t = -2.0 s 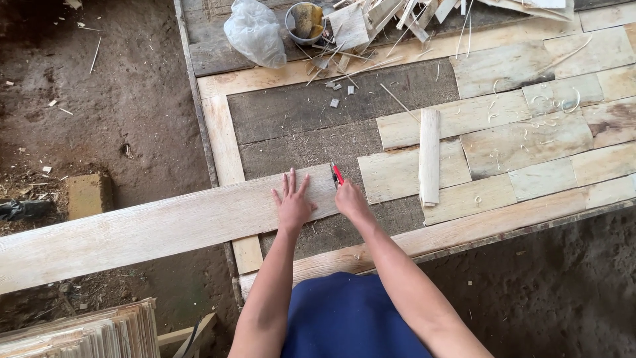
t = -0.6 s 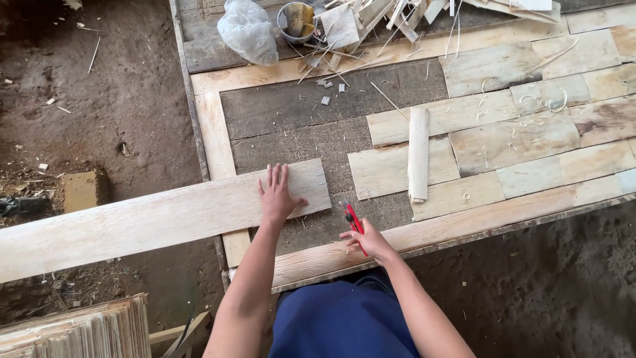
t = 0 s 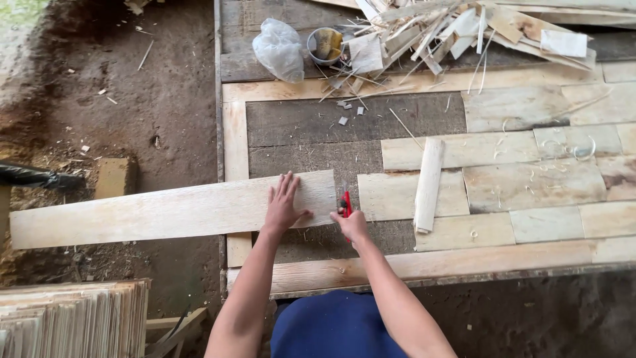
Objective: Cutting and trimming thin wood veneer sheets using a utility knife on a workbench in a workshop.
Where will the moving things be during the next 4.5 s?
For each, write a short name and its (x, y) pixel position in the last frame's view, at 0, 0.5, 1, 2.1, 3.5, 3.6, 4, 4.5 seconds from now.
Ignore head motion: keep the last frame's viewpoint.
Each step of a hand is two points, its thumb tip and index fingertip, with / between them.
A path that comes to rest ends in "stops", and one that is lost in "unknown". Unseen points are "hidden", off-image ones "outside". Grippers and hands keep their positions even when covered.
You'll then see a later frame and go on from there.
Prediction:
long pale veneer sheet: (174, 212) (187, 210) (179, 206) (171, 209) stops
red utility knife: (347, 206) (366, 201) (363, 204) (323, 213) stops
left hand: (311, 214)/(300, 177) (273, 222)/(269, 195) (276, 219)/(270, 193) (240, 239)/(254, 190) stops
right hand: (331, 216)/(336, 216) (352, 216)/(358, 215) (354, 211)/(355, 214) (321, 229)/(324, 213) stops

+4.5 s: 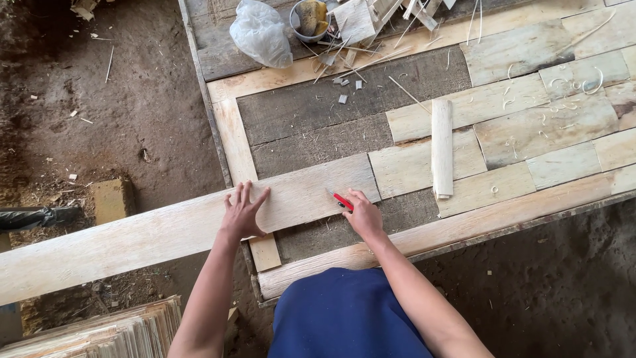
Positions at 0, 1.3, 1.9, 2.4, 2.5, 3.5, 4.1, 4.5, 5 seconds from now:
long pale veneer sheet: (191, 227) (184, 227) (176, 230) (170, 231) stops
red utility knife: (343, 202) (345, 202) (344, 202) (339, 201) (333, 199) (262, 193) stops
left hand: (264, 240)/(268, 191) (266, 235)/(267, 190) (263, 225)/(254, 190) (264, 224)/(254, 189) (263, 224)/(253, 189) (262, 222)/(251, 189) (260, 220)/(253, 189) (257, 218)/(252, 189) (257, 215)/(253, 189)
right hand: (345, 216)/(345, 200) (345, 216)/(346, 200) (342, 219)/(345, 202) (336, 214)/(344, 203) (326, 212)/(335, 204) (258, 201)/(268, 201) (248, 202)/(261, 202) (254, 202)/(265, 203) (255, 201)/(266, 201)

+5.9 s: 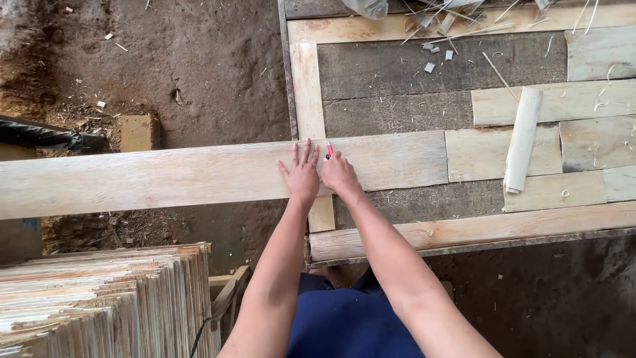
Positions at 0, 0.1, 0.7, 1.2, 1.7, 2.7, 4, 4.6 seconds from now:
long pale veneer sheet: (227, 174) (227, 175) (229, 174) (230, 173) (234, 173) (237, 176) (311, 166) (358, 145)
red utility knife: (330, 152) (329, 153) (331, 162) (333, 174) (335, 191) (371, 220) (525, 183) (545, 196)
short narrow wood strip: (522, 139) (522, 139) (522, 139) (522, 139) (522, 139) (522, 139) (524, 142) (552, 133)
left hand: (318, 180)/(316, 149) (318, 180)/(316, 149) (319, 177)/(317, 149) (316, 179)/(316, 147) (318, 179)/(315, 147) (321, 181)/(316, 142) (301, 160)/(294, 145) (364, 136)/(344, 123)
right hand: (324, 162)/(333, 165) (325, 162)/(334, 165) (325, 171)/(334, 174) (327, 180)/(336, 186) (332, 200)/(339, 205) (362, 215)/(360, 224) (504, 191)/(525, 190) (530, 185)/(533, 185)

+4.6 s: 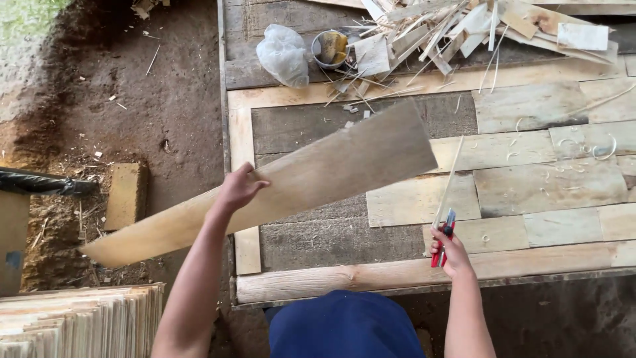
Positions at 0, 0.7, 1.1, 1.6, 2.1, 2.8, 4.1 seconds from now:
long pale veneer sheet: (268, 192) (243, 208) (243, 208) (236, 210) stops
red utility knife: (443, 240) (480, 242) (377, 218) (356, 227) (360, 228) (361, 226) (360, 222)
short narrow wood strip: (449, 181) (525, 181) (345, 181) (327, 192) stops
left hand: (271, 185)/(257, 173) (330, 182)/(318, 161) (325, 184)/(330, 182) (331, 207)/(314, 185) (334, 214)/(319, 185) (335, 213)/(320, 185) (334, 209)/(329, 179)
right hand: (428, 229)/(436, 229) (466, 233)/(473, 230) (354, 233)/(366, 219) (343, 234)/(347, 233) (347, 231)/(350, 232) stops

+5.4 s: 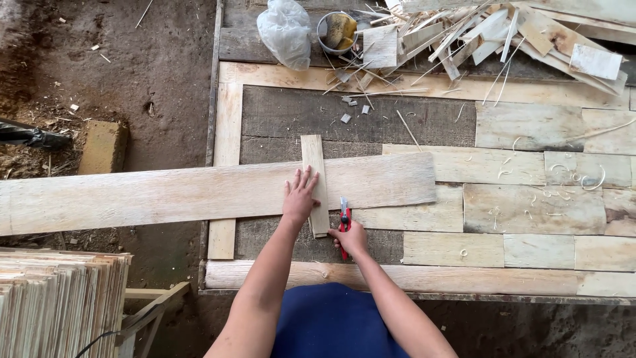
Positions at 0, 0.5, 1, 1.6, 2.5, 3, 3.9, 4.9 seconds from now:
red utility knife: (344, 224) (344, 224) (331, 182) (326, 171) (329, 209) (336, 221) (324, 168) (329, 205)
right hand: (330, 232)/(339, 232) (330, 231)/(339, 231) (329, 190)/(332, 197) (321, 180)/(324, 187) (321, 216)/(330, 222) (331, 228)/(336, 236) (320, 174)/(328, 180) (326, 213)/(333, 217)

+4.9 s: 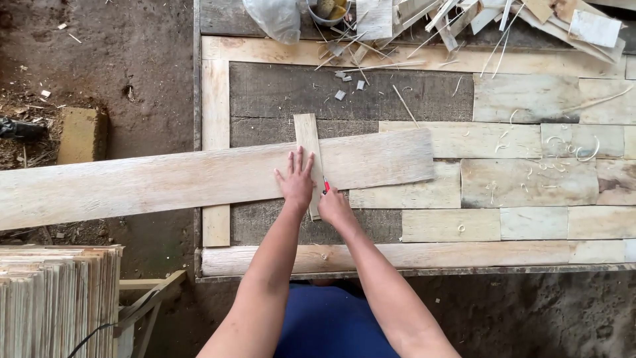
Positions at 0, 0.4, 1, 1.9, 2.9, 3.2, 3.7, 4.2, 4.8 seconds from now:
red utility knife: (326, 187) (329, 205) (336, 188) (321, 148) (328, 193) (330, 207) (334, 195) (367, 188) (472, 213)
short narrow wood strip: (311, 166) (311, 165) (312, 165) (312, 166) (311, 165) (312, 165) (314, 165) (349, 149) (487, 177)
left hand: (314, 184)/(312, 155) (315, 184)/(313, 154) (316, 184)/(313, 156) (316, 184)/(311, 156) (315, 183)/(312, 155) (315, 183)/(312, 154) (313, 181)/(303, 161) (306, 173)/(303, 153) (320, 155)/(309, 145)
right hand: (322, 195)/(330, 199) (321, 216)/(333, 217) (330, 197)/(333, 205) (315, 155)/(324, 163) (322, 200)/(333, 206) (325, 217)/(334, 221) (307, 215)/(334, 205) (342, 204)/(360, 196) (452, 205)/(464, 212)

